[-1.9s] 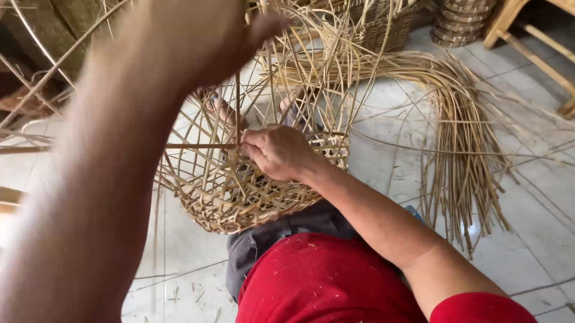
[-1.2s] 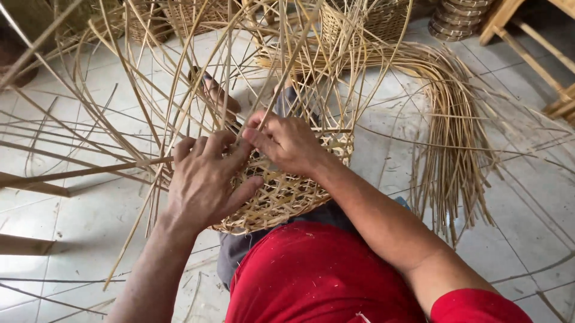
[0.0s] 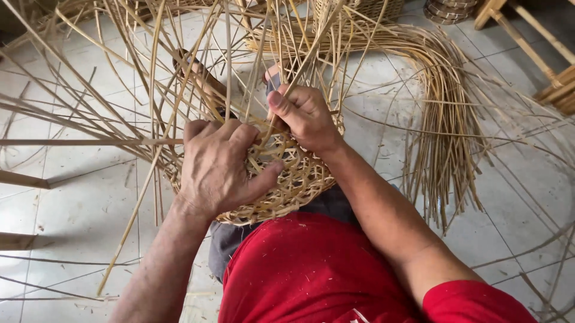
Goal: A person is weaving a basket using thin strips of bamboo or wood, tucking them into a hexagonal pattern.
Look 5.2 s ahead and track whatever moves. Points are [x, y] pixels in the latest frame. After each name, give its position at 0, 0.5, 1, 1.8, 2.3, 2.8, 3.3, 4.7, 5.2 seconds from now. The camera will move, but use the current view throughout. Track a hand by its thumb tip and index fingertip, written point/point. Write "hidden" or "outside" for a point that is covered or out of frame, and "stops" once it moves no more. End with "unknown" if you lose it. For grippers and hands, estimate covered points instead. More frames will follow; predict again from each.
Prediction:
partly woven bamboo basket: [257, 169] [255, 164] [254, 165] [252, 167] [247, 163] [239, 167] [244, 161] [241, 160] [239, 158]
left hand: [280, 164]/[255, 141] [258, 132]/[243, 147] [268, 129]/[243, 145] [268, 134]/[251, 151] [262, 132]/[249, 148] [262, 140]/[245, 147] [262, 131]/[250, 144] [257, 120]/[248, 138] [254, 117]/[242, 142]
right hand: [272, 99]/[274, 123] [255, 162]/[258, 113] [257, 156]/[263, 128] [277, 107]/[270, 116] [270, 73]/[280, 78] [279, 77]/[280, 65] [227, 54]/[208, 47] outside/[356, 20] outside

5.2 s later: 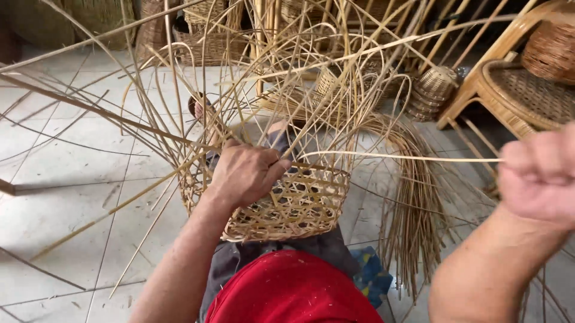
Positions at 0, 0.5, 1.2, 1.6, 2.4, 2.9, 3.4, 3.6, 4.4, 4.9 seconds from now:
partly woven bamboo basket: [266, 190] [267, 190] [267, 195] [268, 196] [275, 197] [273, 197] [271, 197] [274, 197] [280, 195] [275, 196]
left hand: [289, 159]/[269, 177] [283, 157]/[263, 177] [285, 164]/[266, 182] [290, 165]/[267, 186] [290, 167]/[269, 186] [289, 168]/[267, 185] [289, 170]/[268, 188] [282, 170]/[264, 186] [268, 161]/[260, 159] [263, 162]/[260, 145]

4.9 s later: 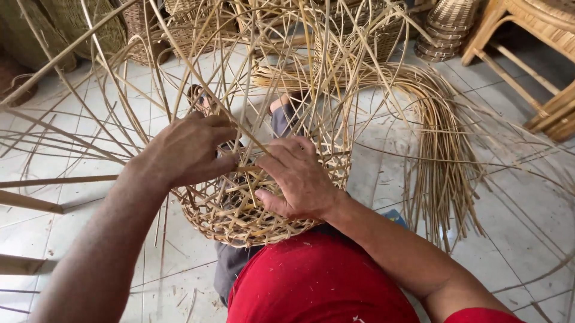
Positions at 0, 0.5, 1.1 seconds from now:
partly woven bamboo basket: [261, 188] [260, 188] [259, 171]
left hand: [237, 156]/[234, 137] [222, 134]/[224, 127] [219, 125]/[215, 126]
right hand: [259, 192]/[255, 160] [259, 197]/[257, 169] [262, 169]/[259, 140]

